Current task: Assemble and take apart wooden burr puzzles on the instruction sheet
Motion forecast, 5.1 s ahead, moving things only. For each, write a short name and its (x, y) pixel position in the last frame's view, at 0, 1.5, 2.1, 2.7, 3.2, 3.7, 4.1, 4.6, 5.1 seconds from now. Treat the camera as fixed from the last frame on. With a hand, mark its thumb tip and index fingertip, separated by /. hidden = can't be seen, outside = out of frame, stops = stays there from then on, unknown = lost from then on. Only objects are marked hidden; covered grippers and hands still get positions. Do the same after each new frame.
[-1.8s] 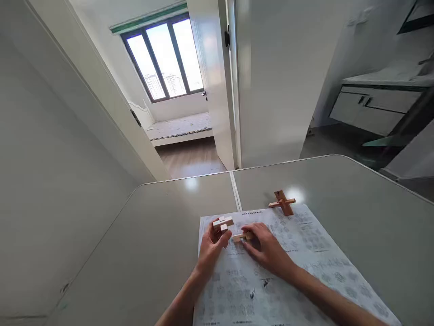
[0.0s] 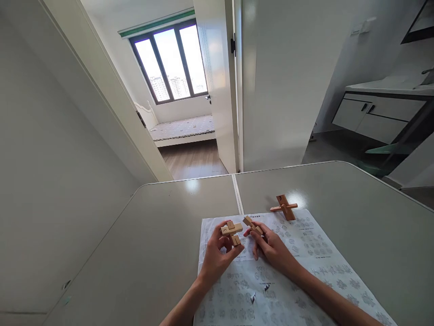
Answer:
light wooden burr puzzle: (232, 232) (238, 237) (240, 240) (241, 240) (241, 242) (241, 243) (243, 244) (244, 245) (239, 240)
light wooden puzzle stick: (254, 226) (245, 235) hidden hidden hidden hidden hidden hidden hidden
left hand: (243, 246)/(232, 224) (244, 247)/(239, 227) (244, 250)/(241, 230) (245, 254)/(242, 230) (246, 256)/(243, 232) (248, 257)/(243, 233) (249, 259)/(246, 235) (251, 262)/(246, 235) (248, 254)/(241, 228)
right hand: (251, 230)/(246, 227) (250, 235)/(240, 231) (249, 238)/(240, 224) (249, 240)/(243, 225) (249, 240)/(243, 225) (249, 241)/(243, 226) (250, 242)/(243, 228) (251, 242)/(244, 229) (251, 239)/(243, 233)

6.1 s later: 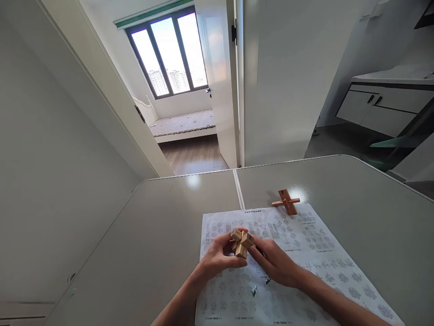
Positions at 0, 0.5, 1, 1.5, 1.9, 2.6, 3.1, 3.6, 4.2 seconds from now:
light wooden burr puzzle: (242, 242) (242, 243) (242, 245) (241, 244) (240, 247) (243, 234) (261, 216) (271, 211) (269, 210)
left hand: (247, 265)/(249, 237) (246, 270)/(249, 239) (246, 271)/(249, 238) (244, 270)/(249, 242) (243, 273)/(249, 240) (235, 242)/(243, 220) (229, 229)/(231, 212) (229, 229)/(231, 213) (231, 229)/(233, 216)
right hand: (248, 247)/(250, 259) (246, 248)/(253, 264) (247, 247)/(254, 267) (246, 247)/(256, 268) (250, 246)/(259, 269) (249, 239)/(248, 260) (261, 219)/(259, 228) (268, 212)/(267, 218) (266, 212)/(263, 219)

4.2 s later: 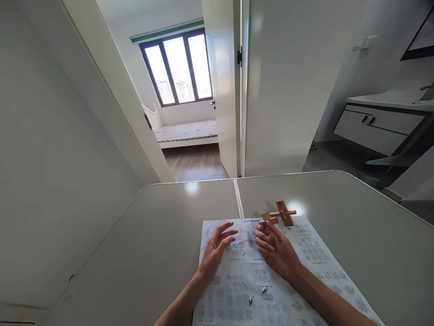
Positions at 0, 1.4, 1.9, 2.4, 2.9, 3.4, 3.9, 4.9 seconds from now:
left hand: (232, 237)/(233, 225) (244, 269)/(253, 269) stops
right hand: (265, 222)/(263, 229) (257, 229)/(258, 236) stops

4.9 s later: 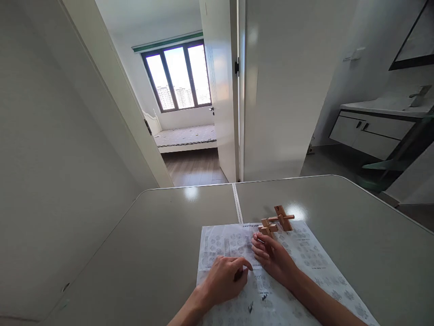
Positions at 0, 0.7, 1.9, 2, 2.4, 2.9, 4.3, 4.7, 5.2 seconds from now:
reddish-brown wooden cross puzzle: (283, 217) (283, 217) (283, 217) (283, 215) (283, 214) (282, 213) (251, 247) (246, 244) (244, 238)
left hand: (244, 272)/(252, 274) (244, 272)/(252, 273) (244, 272)/(252, 272) (244, 272)/(252, 272) (244, 271)/(251, 273) (243, 271)/(251, 273) (248, 271)/(243, 257) (247, 269)/(246, 263) (245, 262)/(246, 259)
right hand: (256, 234)/(258, 240) (257, 234)/(259, 239) (289, 212)/(286, 225) (288, 212)/(286, 223) (286, 214)/(286, 222) (282, 215)/(282, 219) (250, 253)/(243, 253) (247, 256)/(247, 263) (251, 244)/(255, 258)

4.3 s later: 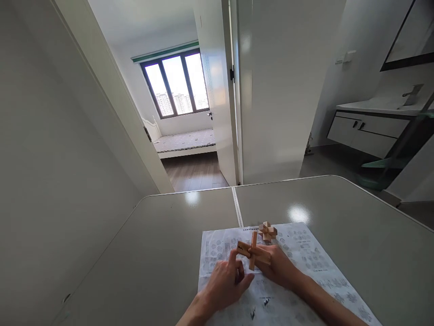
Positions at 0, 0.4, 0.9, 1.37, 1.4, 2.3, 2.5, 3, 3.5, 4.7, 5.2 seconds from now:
reddish-brown wooden cross puzzle: (252, 251) (247, 248) (245, 242) (245, 240) (245, 240) (242, 252) stops
left hand: (250, 276)/(245, 261) (249, 274)/(248, 267) (246, 267)/(248, 263) (244, 257)/(242, 263) (244, 257)/(242, 262) (246, 268)/(241, 241) (246, 270)/(238, 237) (249, 277)/(240, 239) (251, 282)/(238, 239) (247, 273)/(238, 241) (249, 273)/(240, 243)
right hand: (251, 257)/(244, 257) (248, 260)/(249, 267) (252, 248)/(256, 262) (255, 246)/(260, 262) (255, 246)/(260, 263) (251, 259)/(257, 274) (251, 259)/(258, 274) (249, 261)/(254, 273) (249, 259)/(250, 269) (249, 258)/(248, 267) (247, 260)/(245, 260)

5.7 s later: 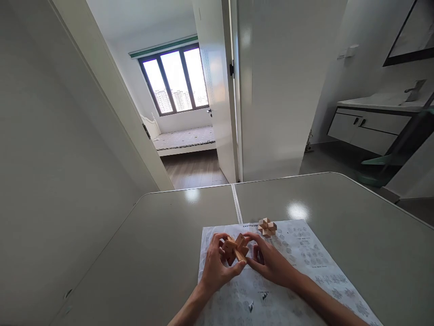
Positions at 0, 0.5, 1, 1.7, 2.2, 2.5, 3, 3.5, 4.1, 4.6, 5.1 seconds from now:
reddish-brown wooden cross puzzle: (237, 248) (235, 252) (239, 257) stops
left hand: (243, 262)/(232, 239) (240, 255)/(237, 241) (246, 269)/(237, 238) (248, 275)/(237, 236) (250, 273)/(238, 235) (249, 271)/(239, 237) (249, 275)/(239, 238) (248, 274)/(238, 236) (246, 276)/(238, 232) (249, 277)/(240, 237) (247, 274)/(240, 239)
right hand: (246, 260)/(242, 239) (247, 254)/(242, 244) (245, 257)/(239, 256) (247, 253)/(246, 261) (249, 252)/(247, 265) (249, 251)/(251, 266) (249, 251)/(249, 264) (248, 250)/(247, 262) (248, 252)/(241, 258) (248, 254)/(254, 270) (247, 257)/(255, 273)

